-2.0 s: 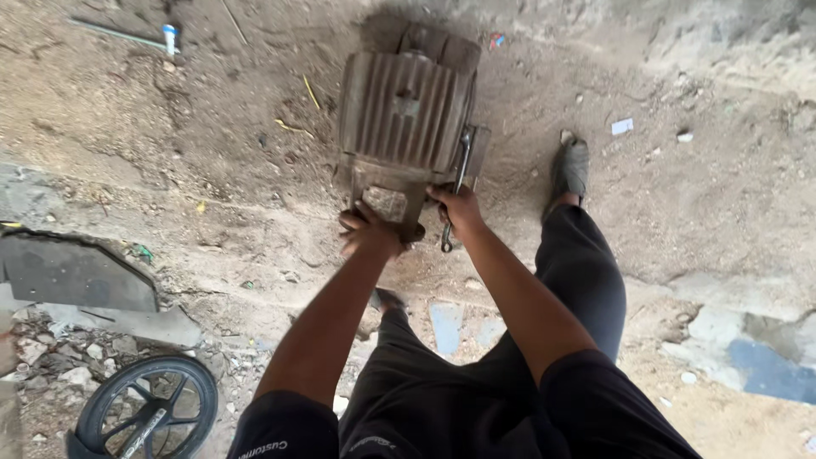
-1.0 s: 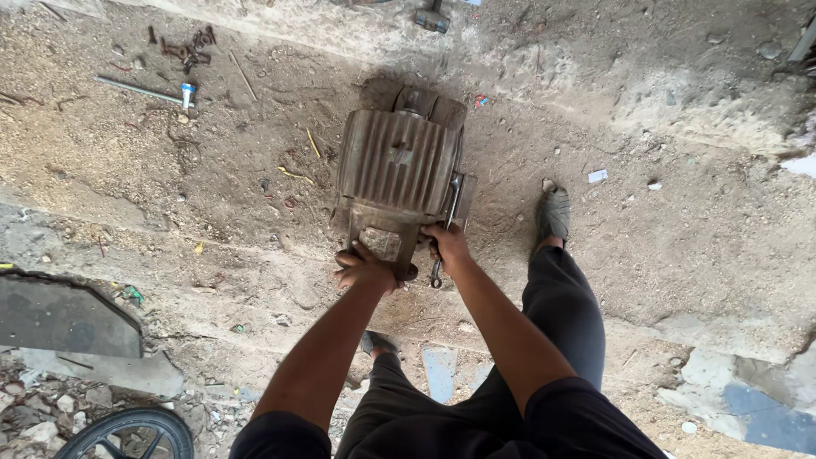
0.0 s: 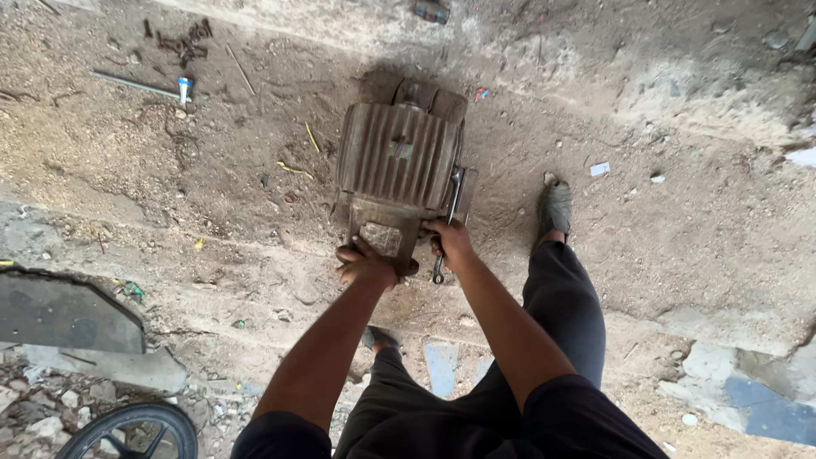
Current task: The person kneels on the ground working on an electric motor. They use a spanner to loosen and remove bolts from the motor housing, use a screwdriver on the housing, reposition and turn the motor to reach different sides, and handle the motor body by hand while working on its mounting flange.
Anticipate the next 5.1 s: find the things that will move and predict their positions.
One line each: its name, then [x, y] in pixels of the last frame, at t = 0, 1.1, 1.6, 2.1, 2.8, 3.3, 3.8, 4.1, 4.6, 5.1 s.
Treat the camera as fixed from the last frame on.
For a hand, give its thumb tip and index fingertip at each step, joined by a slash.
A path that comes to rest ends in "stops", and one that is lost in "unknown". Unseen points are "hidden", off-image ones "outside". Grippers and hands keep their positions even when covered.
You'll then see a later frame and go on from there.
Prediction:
silver double-ended ring spanner: [449, 226] [448, 226] [449, 228] [451, 228] [452, 225] [452, 225] [453, 224] [452, 224] [451, 224] [458, 244]
left hand: [410, 271]/[355, 234] [405, 282]/[352, 236] [404, 284]/[356, 235] [400, 286]/[358, 237] [409, 279]/[364, 237] [405, 280]/[355, 233] [398, 276]/[352, 228] [398, 273]/[358, 228] [413, 272]/[355, 232] [412, 272]/[354, 229]
right hand: [421, 215]/[419, 217] [421, 217]/[421, 219] [420, 217]/[425, 216] [418, 218]/[430, 217] [418, 217]/[427, 219] [421, 215]/[430, 216] [430, 212]/[432, 212] [428, 212]/[429, 211] [421, 214]/[429, 215] [433, 237]/[434, 236]

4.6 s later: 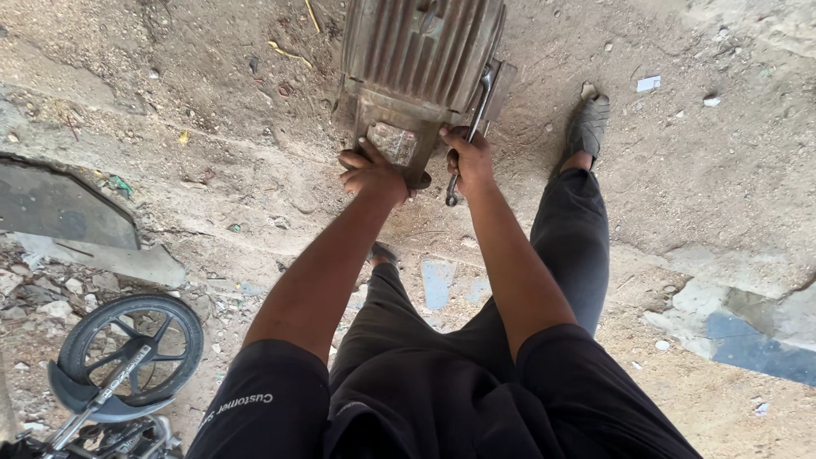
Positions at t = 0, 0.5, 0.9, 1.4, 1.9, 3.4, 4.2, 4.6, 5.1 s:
silver double-ended ring spanner: [471, 135] [474, 159] [401, 127] outside [495, 133] [393, 134] [402, 134] [398, 135] [409, 164]
left hand: [419, 187]/[359, 136] [418, 186]/[357, 133] [423, 152]/[366, 125] [410, 170]/[365, 130] [421, 179]/[360, 132] [349, 99]/[326, 80] [370, 101]/[321, 87] [362, 100]/[327, 89] [368, 137]/[339, 109]
right hand: [437, 121]/[445, 122] [448, 149]/[448, 148] [369, 142]/[376, 135] [205, 10]/outside [465, 130]/[467, 117] [393, 138]/[379, 111] [422, 153]/[431, 162] [437, 164]/[436, 141] [438, 171]/[426, 155]

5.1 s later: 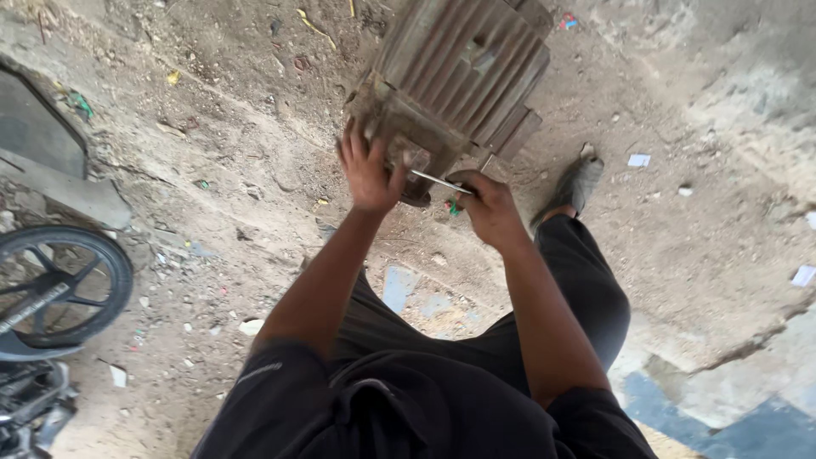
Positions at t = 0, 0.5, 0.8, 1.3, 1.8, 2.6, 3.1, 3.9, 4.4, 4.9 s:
silver double-ended ring spanner: [436, 181] [436, 189] [420, 183] [419, 149] [419, 147] [422, 154] [422, 151] [424, 159] stops
left hand: [405, 146]/[387, 113] [447, 230]/[449, 238] [374, 155]/[390, 148] [379, 103]/[373, 82] [379, 93]/[374, 83] [381, 107]/[375, 91] [417, 143]/[362, 89] [443, 158]/[370, 108] stops
right hand: [461, 195]/[454, 178] [432, 207]/[425, 203] [430, 200]/[431, 184] [451, 188]/[447, 165] [447, 164]/[453, 161] [449, 185]/[454, 184] [445, 187]/[451, 183] [444, 200]/[459, 183] stops

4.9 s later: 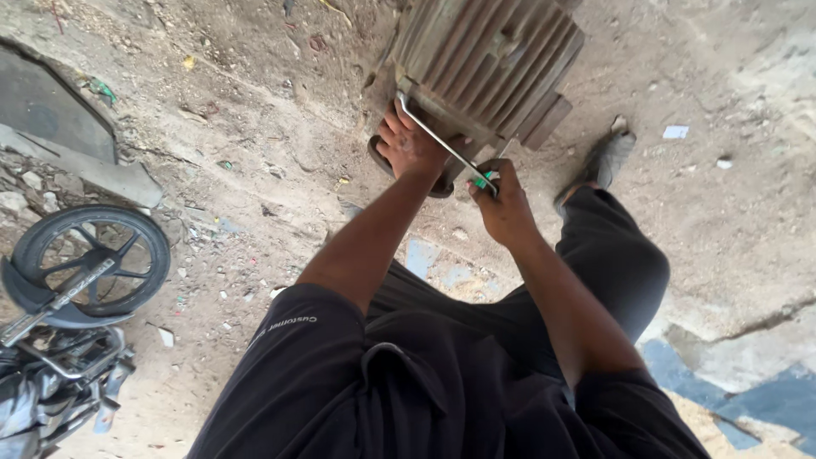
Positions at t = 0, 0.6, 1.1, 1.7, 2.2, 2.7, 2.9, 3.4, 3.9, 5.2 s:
silver double-ended ring spanner: [446, 147] [436, 145] [443, 140] [432, 144] [338, 118] [326, 61] [351, 72] [368, 79] [368, 133] [448, 136]
left hand: [467, 143]/[392, 95] [468, 135]/[393, 91] [470, 139]/[397, 85] [464, 144]/[400, 87] [458, 129]/[429, 96] [466, 136]/[447, 108] [455, 141]/[438, 115] [446, 137]/[416, 105] [432, 133]/[402, 108] [396, 86]/[395, 74]
right hand: [472, 187]/[484, 174] [450, 190]/[474, 152] [451, 177]/[461, 170] [418, 203]/[446, 170] [273, 128]/[302, 121] [255, 33]/[242, 18] [303, 59]/[302, 50] [324, 58]/[328, 49] [365, 144]/[364, 131] [476, 164]/[485, 154]

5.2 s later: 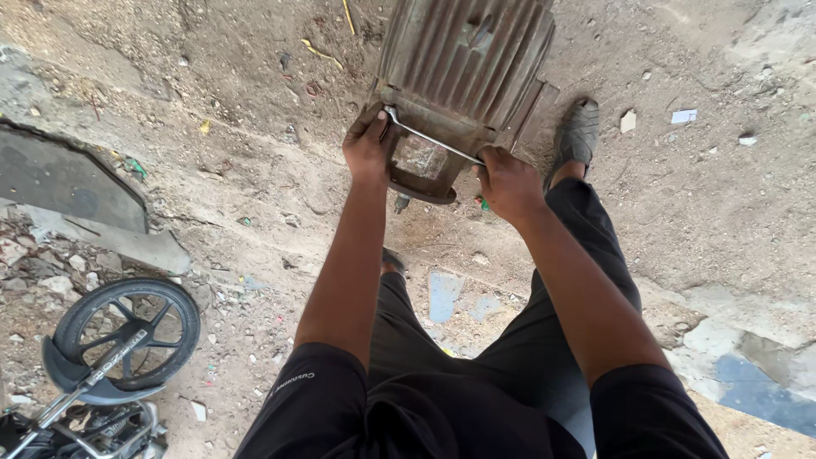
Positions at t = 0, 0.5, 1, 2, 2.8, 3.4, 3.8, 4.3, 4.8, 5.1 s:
silver double-ended ring spanner: [441, 144] [434, 146] [436, 149] [420, 143] [383, 113] [373, 107] [366, 142] [427, 157] [438, 151] [436, 148]
left hand: [383, 104]/[381, 94] [378, 102]/[377, 96] [385, 114]/[377, 100] [446, 163]/[378, 118] [443, 159]/[408, 131] [433, 158]/[405, 135] [440, 150]/[409, 122] [433, 139]/[385, 126] [420, 144]/[376, 109] [420, 141]/[377, 110]
right hand: [473, 167]/[481, 157] [468, 168]/[471, 155] [466, 171]/[475, 160] [432, 194]/[433, 155] [365, 124]/[364, 116] [338, 111]/[338, 99] [355, 147]/[352, 139] [454, 183]/[466, 162] [470, 176]/[468, 162] [464, 171]/[469, 160]

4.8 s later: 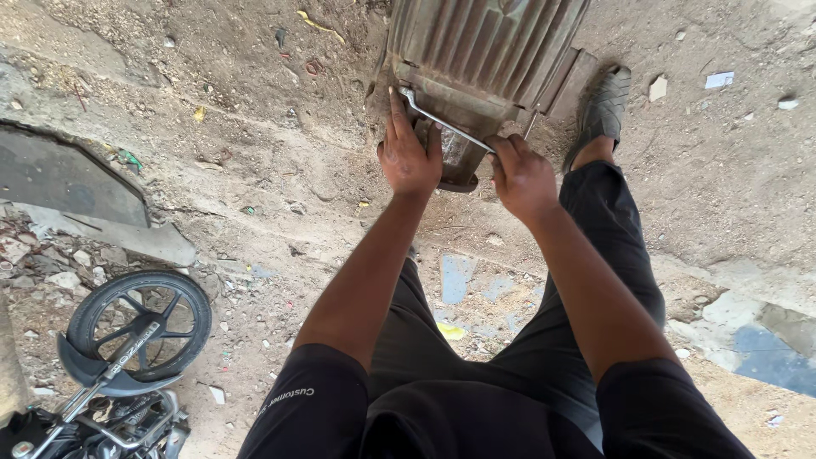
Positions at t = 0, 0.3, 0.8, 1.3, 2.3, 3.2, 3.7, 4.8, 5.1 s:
silver double-ended ring spanner: [456, 131] [453, 128] [458, 127] [449, 130] hidden [461, 134] [474, 127] [462, 111] [331, 64]
left hand: [435, 124]/[385, 88] [435, 122]/[387, 88] [437, 122]/[393, 88] [437, 128]/[404, 87] [457, 135]/[416, 112] [448, 133]/[406, 103] [440, 126]/[395, 91] [441, 114]/[402, 74] [447, 121]/[417, 92]
right hand: [492, 158]/[490, 142] [485, 153]/[491, 141] [493, 155]/[509, 140] [472, 200]/[476, 158] [372, 99]/[369, 93] [448, 151]/[438, 134] [483, 131]/[469, 115] [485, 143]/[512, 127] [259, 19]/[211, 6]

